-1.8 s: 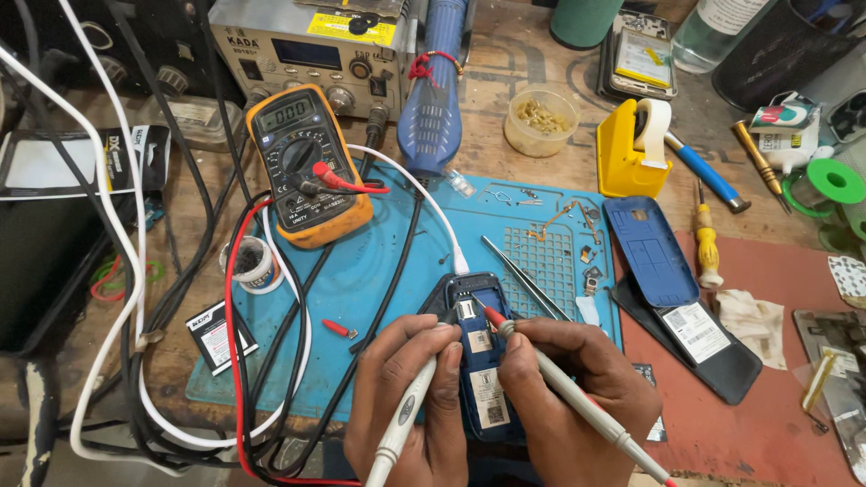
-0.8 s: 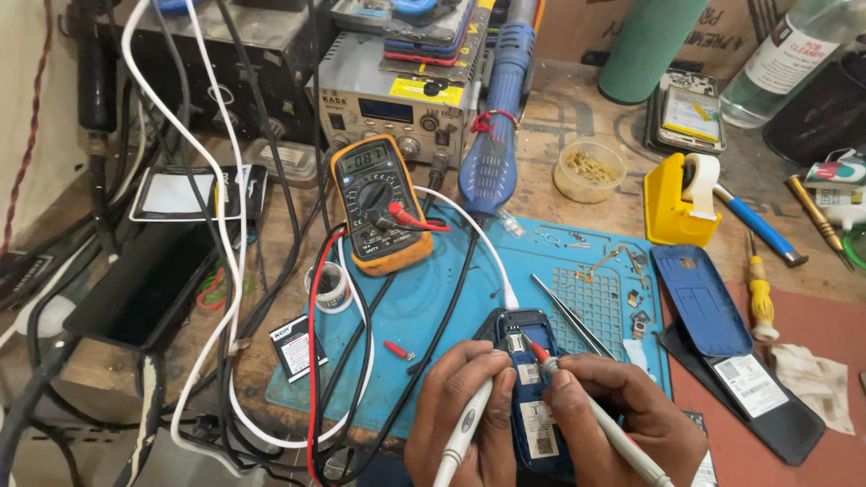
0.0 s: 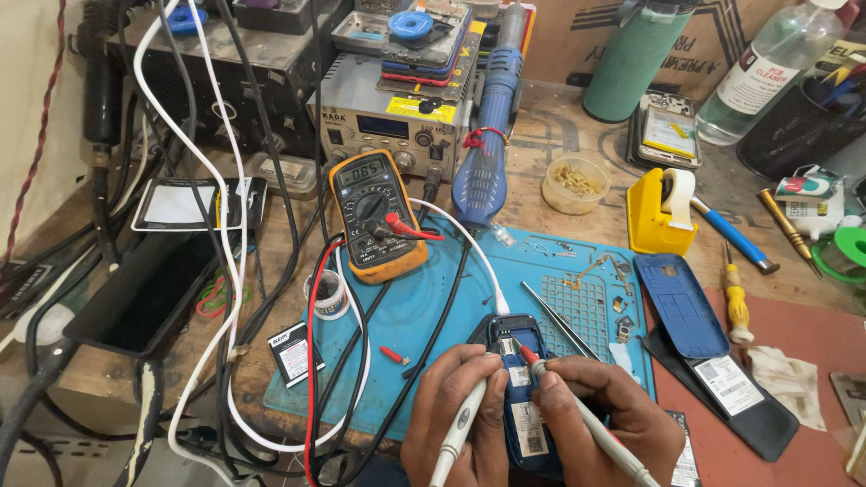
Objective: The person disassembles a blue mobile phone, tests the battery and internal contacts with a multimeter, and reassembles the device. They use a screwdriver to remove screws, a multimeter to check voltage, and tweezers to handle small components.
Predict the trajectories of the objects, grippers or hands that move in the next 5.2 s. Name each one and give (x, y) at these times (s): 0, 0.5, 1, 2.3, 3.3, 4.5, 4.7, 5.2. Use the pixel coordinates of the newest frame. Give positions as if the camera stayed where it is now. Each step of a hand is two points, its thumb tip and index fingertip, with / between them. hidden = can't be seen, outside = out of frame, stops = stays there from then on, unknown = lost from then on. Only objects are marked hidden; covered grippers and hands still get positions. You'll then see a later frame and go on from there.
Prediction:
grey multimeter probe with red tip: (595, 426) (640, 460) (670, 470) (591, 478) (775, 468) (733, 473) (733, 472) (721, 482)
grey multimeter probe with black tip: (463, 419) (417, 443) hidden (388, 460) (401, 451) (451, 443) (452, 444) (446, 439)
black phone battery with gold contacts: (683, 449) (658, 438) (639, 429) (535, 457) hidden hidden hidden hidden
left hand: (499, 377)/(493, 361) (443, 402)/(443, 379) (513, 470)/(511, 452) (475, 472)/(464, 405) (492, 462)/(474, 399) (521, 451)/(511, 394) (520, 451)/(510, 394) (517, 454)/(501, 393)
right hand: (549, 382)/(553, 371) (609, 402)/(612, 374) (616, 429)/(659, 438) (521, 466)/(563, 470) (666, 444)/(634, 446) (641, 421)/(627, 428) (642, 431)/(629, 437) (666, 454)/(671, 431)

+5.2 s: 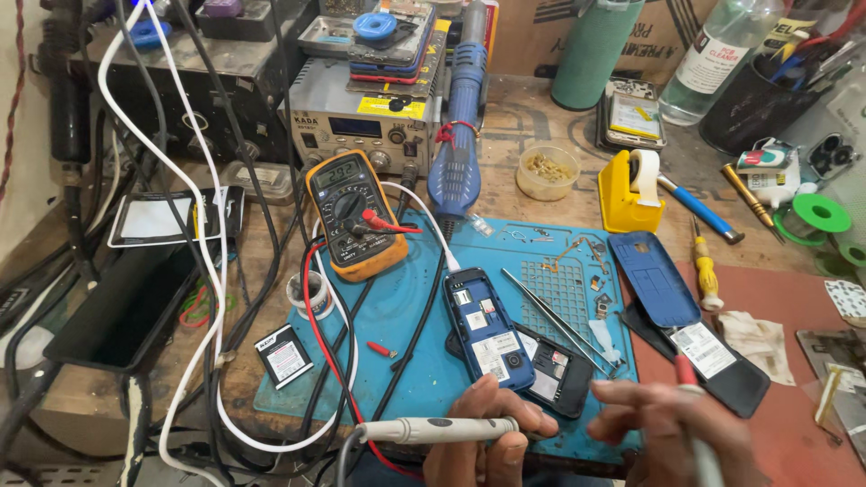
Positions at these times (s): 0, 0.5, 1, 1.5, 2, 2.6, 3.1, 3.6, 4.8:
grey multimeter probe with red tip: (702, 444) (590, 473) (591, 466) (586, 467) (647, 462) (690, 434) (687, 443) (655, 442) (658, 445)
grey multimeter probe with black tip: (440, 429) (377, 439) (374, 385) (383, 393) (419, 438) (414, 448) (422, 448) (443, 442) (429, 446)
black phone battery with gold contacts: hidden (515, 438) (518, 419) (522, 413) stops
left hand: (510, 437)/(491, 380) (447, 459)/(444, 404) (448, 417)/(444, 361) (459, 417)/(446, 361) (485, 427)/(479, 383) (481, 431)/(486, 394) (486, 435)/(473, 385) (499, 425)/(490, 387) (488, 424)/(487, 393)
right hand: (650, 422)/(654, 400) (513, 457)/(562, 456) (516, 434)/(583, 431) (510, 429)/(576, 436) (627, 426)/(652, 377) (594, 400)/(581, 394) (588, 400)/(580, 399) (595, 395)/(590, 405) (583, 390)/(582, 404)

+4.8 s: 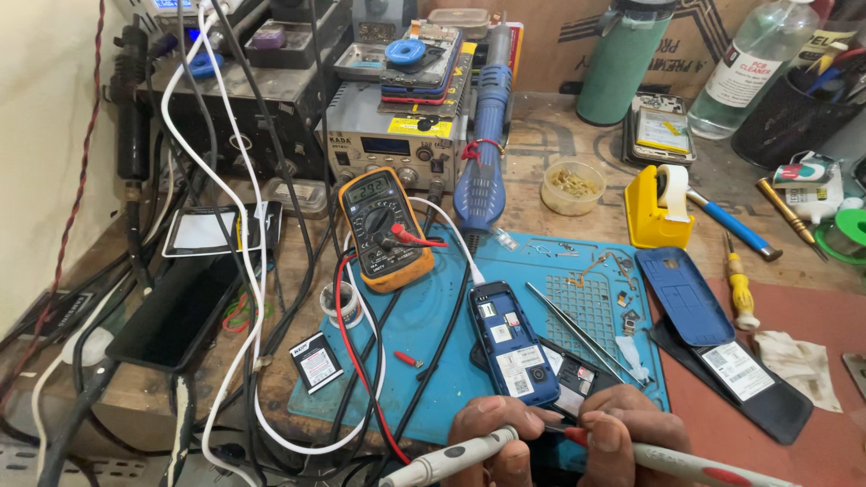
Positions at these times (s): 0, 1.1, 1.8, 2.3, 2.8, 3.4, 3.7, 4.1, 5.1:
grey multimeter probe with red tip: (690, 468) outside outside (813, 443) (621, 473) (643, 424) (588, 464) (502, 443) (265, 284)
grey multimeter probe with black tip: (453, 457) (470, 472) (465, 470) (432, 460) (408, 449) (240, 423) hidden hidden (256, 276)
black phone battery with gold contacts: (552, 427) (550, 442) (550, 445) (546, 429) (540, 425) (528, 344) (487, 409) (461, 403) (653, 402)
left hand: (512, 437)/(512, 407) (504, 468)/(482, 416) (502, 466)/(476, 413) (494, 446)/(475, 392) (457, 435)/(441, 394) (355, 424)/(353, 382) (450, 482)/(465, 451) (377, 450)/(398, 425) (302, 320)/(261, 295)
right hand: (610, 407)/(609, 422) (606, 437)/(610, 433) (614, 431)/(614, 435) (843, 424)/(843, 388) (554, 435)/(607, 457) (548, 350)/(618, 366) (497, 430)/(540, 464) (488, 439)/(495, 421) (659, 422)/(733, 406)

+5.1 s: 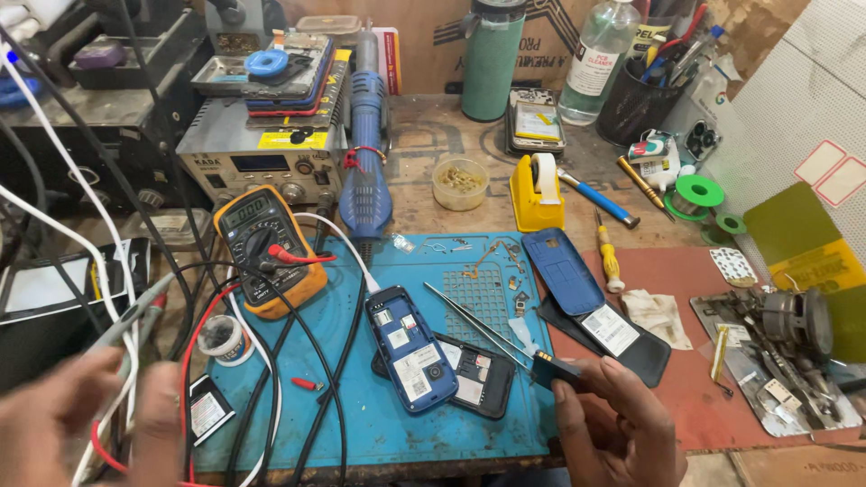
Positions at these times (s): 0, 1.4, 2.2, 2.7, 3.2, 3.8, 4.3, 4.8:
blue mobile phone: (410, 349) (194, 358) (214, 355) (142, 366) (418, 443) (453, 422) (468, 423) (463, 434)
grey multimeter probe with red tip: (142, 331) hidden (114, 390) stops
grey multimeter probe with black tip: (124, 325) (121, 343) stops
black phone battery with gold contacts: (558, 373) (442, 391) (491, 346) stops
white charging cable: (345, 239) (359, 295) (342, 283) (363, 268) (382, 291) stops
yellow screwdriver: (609, 256) (609, 256) (609, 256) (609, 256) (609, 256) (608, 240) (700, 246) (560, 362)
left hand: (192, 363)/(138, 344) (70, 419)/(143, 332) (90, 398)/(166, 330) (5, 422)/(90, 336) (515, 451)/(495, 473) (504, 477)/(462, 384) (510, 474)/(475, 396) (465, 456)/(470, 411)
right hand: (565, 391)/(618, 363) (412, 376)/(421, 344) (327, 352)/(329, 320) (331, 332)/(355, 296) (475, 416)/(472, 374) (606, 271)/(605, 258) (672, 254)/(693, 230) (570, 382)/(625, 338)

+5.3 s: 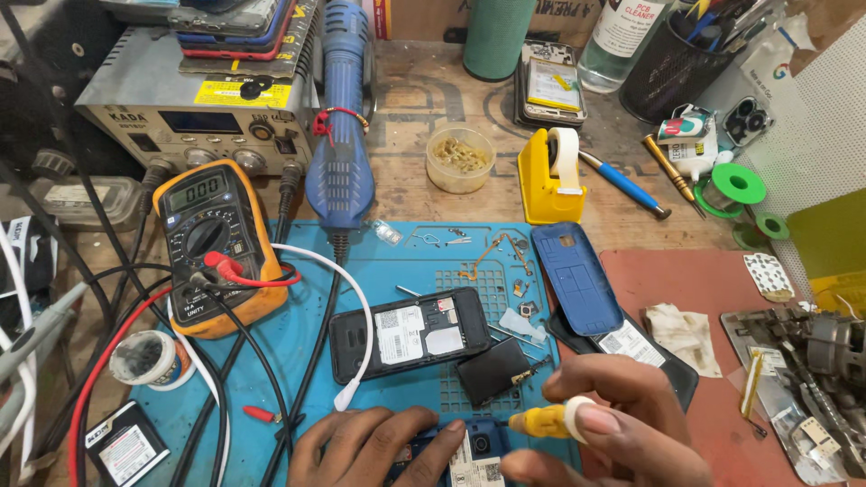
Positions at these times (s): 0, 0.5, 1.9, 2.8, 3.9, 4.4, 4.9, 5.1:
blue mobile phone: (447, 457) (449, 454) (452, 442) (453, 442) (445, 426) stops
yellow screwdriver: (541, 422) (543, 404) (551, 392) (548, 381) (576, 444) (562, 463) (486, 278) (437, 306)
left hand: (437, 463)/(457, 431) (428, 463)/(456, 420) outside/(457, 412) outside/(459, 411) (483, 474)/(450, 391) (480, 472)/(451, 390) stops
right hand: (517, 441)/(597, 404) (534, 404)/(590, 364) (524, 403)/(589, 351) (529, 379)/(597, 314) (558, 439)/(638, 395) (537, 459)/(617, 411) (488, 354)/(494, 226) (447, 364)/(419, 229)

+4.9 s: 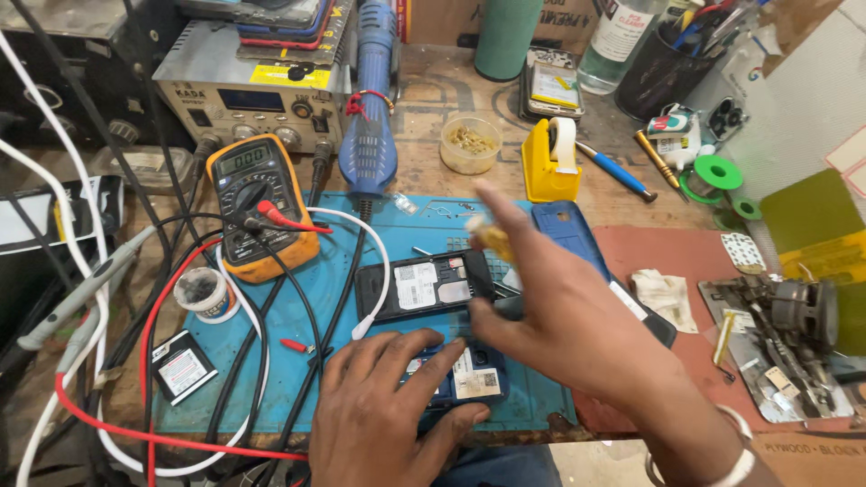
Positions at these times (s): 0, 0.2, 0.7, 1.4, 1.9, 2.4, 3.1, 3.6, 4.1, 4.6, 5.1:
blue mobile phone: (449, 376) (449, 375) (454, 378) (455, 380) (455, 378) (462, 386) (456, 382) (455, 379) (453, 378) (448, 350) (434, 365)
black mobile phone: (425, 285) (422, 287) (662, 246) (640, 247) stops
yellow screwdriver: (492, 238) (450, 262) (689, 239) (599, 396) (558, 379) (576, 376) (574, 373) (570, 381) (632, 334) (600, 352) (627, 385)
blue phone back cover: (570, 239) (570, 239) (619, 230) (567, 229) stops
left hand: (481, 415)/(454, 345) (482, 413)/(456, 344) (486, 418)/(455, 337) (485, 422)/(456, 346) (485, 420)/(458, 346) (497, 427)/(466, 352) (486, 423)/(455, 340) (485, 421)/(457, 345) (485, 417)/(454, 337) (435, 379)/(458, 322) (413, 389)/(442, 345)
right hand: (492, 317)/(500, 201) (454, 326)/(433, 202) (655, 288)/(701, 199) (591, 417)/(668, 376) (542, 421)/(623, 366) (557, 394)/(619, 335) (574, 388)/(629, 329) (563, 399)/(624, 356) (611, 364)/(712, 300) (557, 372)/(565, 318) (583, 371)/(587, 348)

